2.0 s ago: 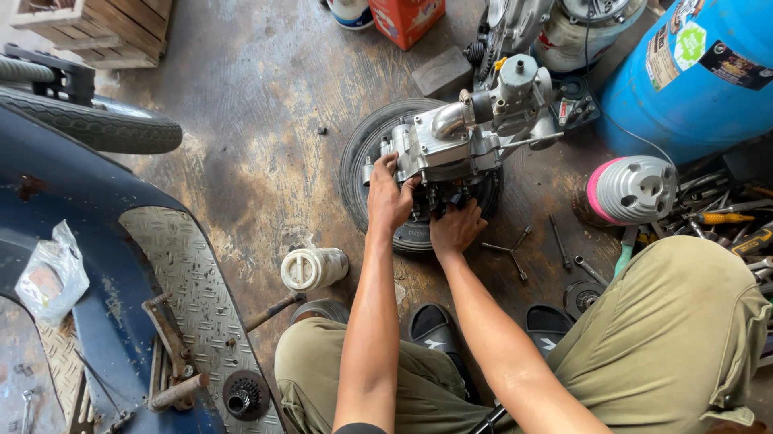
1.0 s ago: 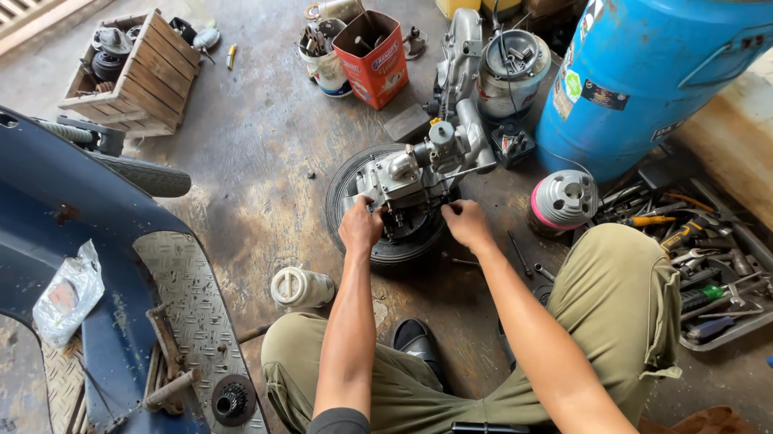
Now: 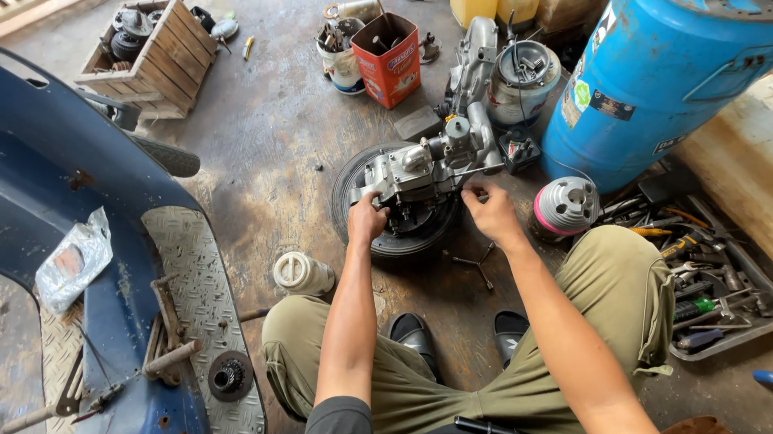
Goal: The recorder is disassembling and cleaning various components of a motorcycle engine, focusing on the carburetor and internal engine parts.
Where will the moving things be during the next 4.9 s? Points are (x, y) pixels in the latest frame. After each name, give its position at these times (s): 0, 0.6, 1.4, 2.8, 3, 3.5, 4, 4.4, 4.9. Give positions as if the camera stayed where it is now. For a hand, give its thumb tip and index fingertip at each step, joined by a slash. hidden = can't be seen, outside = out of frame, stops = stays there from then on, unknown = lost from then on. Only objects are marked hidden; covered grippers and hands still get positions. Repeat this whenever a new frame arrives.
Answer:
right hand: (463, 192)/(466, 187) (464, 194)/(463, 191) (462, 195)/(462, 193) (384, 213)/(382, 219) (385, 211)/(381, 219) stops

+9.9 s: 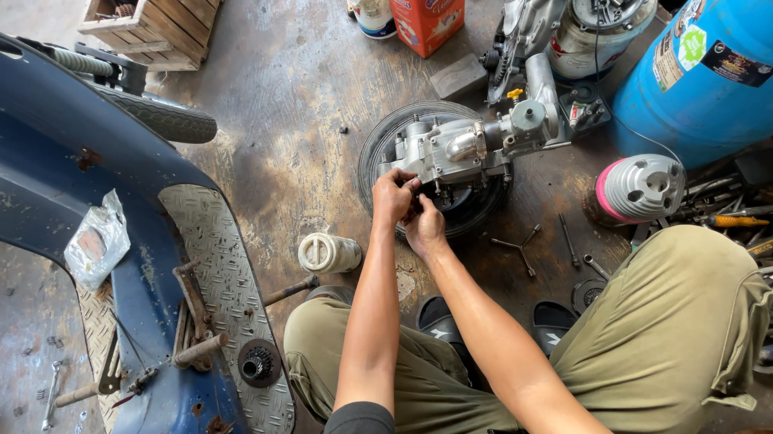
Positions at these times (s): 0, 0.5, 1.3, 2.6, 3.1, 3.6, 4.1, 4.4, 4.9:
silver carburetor: (525, 125) (525, 125) (525, 125) (525, 125) (525, 125) (525, 125) (525, 125) (524, 121) (519, 108)
left hand: (419, 182)/(416, 177) (419, 181)/(416, 176) (419, 181)/(416, 176) (419, 181)/(417, 176) (419, 181)/(416, 175) (411, 175)/(403, 171) (486, 128)/(474, 108) (498, 106)/(488, 117) (492, 97)/(485, 104)
right hand: (421, 189)/(413, 196) (424, 189)/(415, 198) (422, 189)/(417, 198) (422, 189)/(414, 200) (421, 187)/(412, 198) (462, 211)/(459, 219) (578, 115)/(579, 92) (539, 125)/(546, 80) (635, 81)/(601, 78)

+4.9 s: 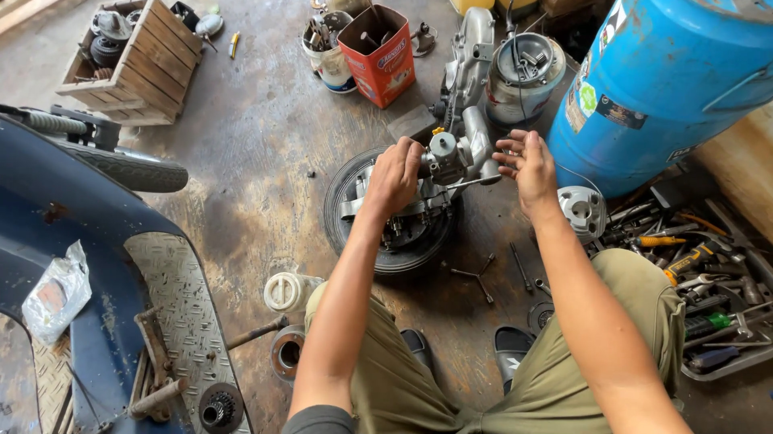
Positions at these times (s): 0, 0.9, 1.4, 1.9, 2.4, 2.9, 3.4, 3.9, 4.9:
silver carburetor: (443, 157) (453, 168) (452, 170) (455, 170) (453, 169) (446, 171) (445, 170) (445, 167) (533, 216)
left hand: (421, 148)/(419, 154) (431, 187)/(423, 162) (431, 190)/(424, 160) (437, 193)/(425, 165) (433, 186)/(426, 164) (425, 172)/(419, 173) (420, 164)/(424, 168) (417, 166)/(423, 169) (562, 261)/(537, 189)
right hand: (535, 134)/(513, 132) (460, 179)/(465, 137) (447, 205)/(464, 138) (442, 202)/(461, 141) (440, 197)/(461, 135) (444, 192)/(458, 138) (471, 151)/(447, 153) (462, 146)/(447, 151) (571, 216)/(547, 201)

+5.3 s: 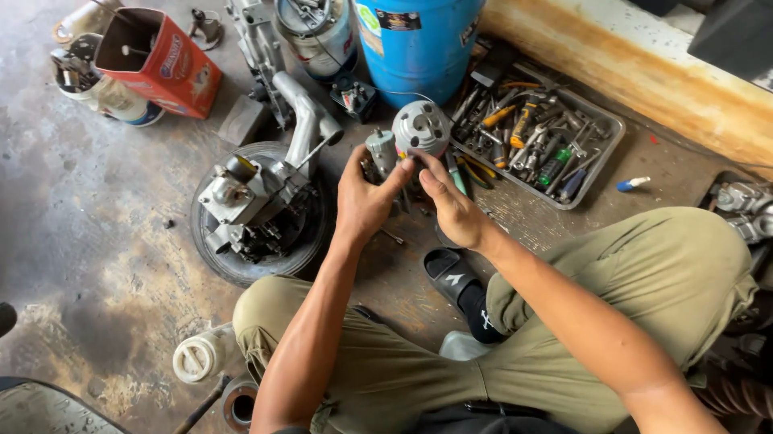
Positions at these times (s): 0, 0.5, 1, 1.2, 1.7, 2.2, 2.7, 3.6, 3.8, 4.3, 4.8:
silver carburetor: (386, 159) (400, 152) (475, 155) (513, 153) (493, 157) (489, 150) (431, 168) (377, 192) (370, 181) (387, 163) (383, 163)
small clear-handled screwdriver: hidden hidden hidden hidden (584, 153) (610, 147) (520, 155) (428, 163) (415, 175) (410, 200) (413, 194)
left hand: (415, 163)/(383, 146) (410, 144)/(392, 131) (482, 151)/(466, 131) (528, 148)/(496, 127) (510, 153)/(481, 133) (495, 137)/(472, 128) (418, 148)/(416, 138) (329, 186)/(375, 170) (324, 177)/(375, 167) (356, 153)/(358, 168) (355, 160)/(364, 158)
right hand: (418, 168)/(403, 141) (590, 103)/(527, 97) (650, 86)/(638, 80) (607, 136)/(602, 136) (580, 167)/(591, 155) (610, 144)/(615, 137) (523, 134)/(506, 128) (426, 141)/(410, 146) (413, 161)/(403, 163) (405, 195)/(404, 194) (425, 189)/(418, 184)

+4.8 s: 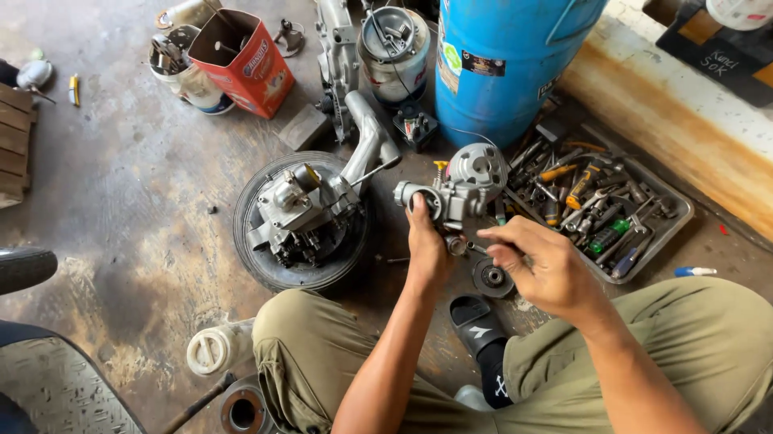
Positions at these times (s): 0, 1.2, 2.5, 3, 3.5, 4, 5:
silver carburetor: (440, 200) (441, 204) (406, 202) (409, 202) (402, 200) (359, 200) (407, 198)
round metal clutch assembly: (493, 277) (493, 277) (493, 277) (489, 277) (494, 273) (467, 230) (453, 256)
small clear-handled screwdriver: (478, 247) (477, 250) (564, 206) hidden hidden hidden hidden
left hand: (415, 193)/(421, 190) (430, 202)/(419, 202) (368, 190)/(398, 172) (402, 186)/(387, 173) (388, 185)/(375, 172) (330, 189)/(336, 176) (383, 180)/(368, 169)
right hand: (492, 247)/(485, 238) (463, 248)/(472, 246) (573, 186)/(548, 184) (486, 276)/(493, 253) (497, 279)/(502, 260) (481, 231)/(479, 217) (465, 239)/(455, 253)

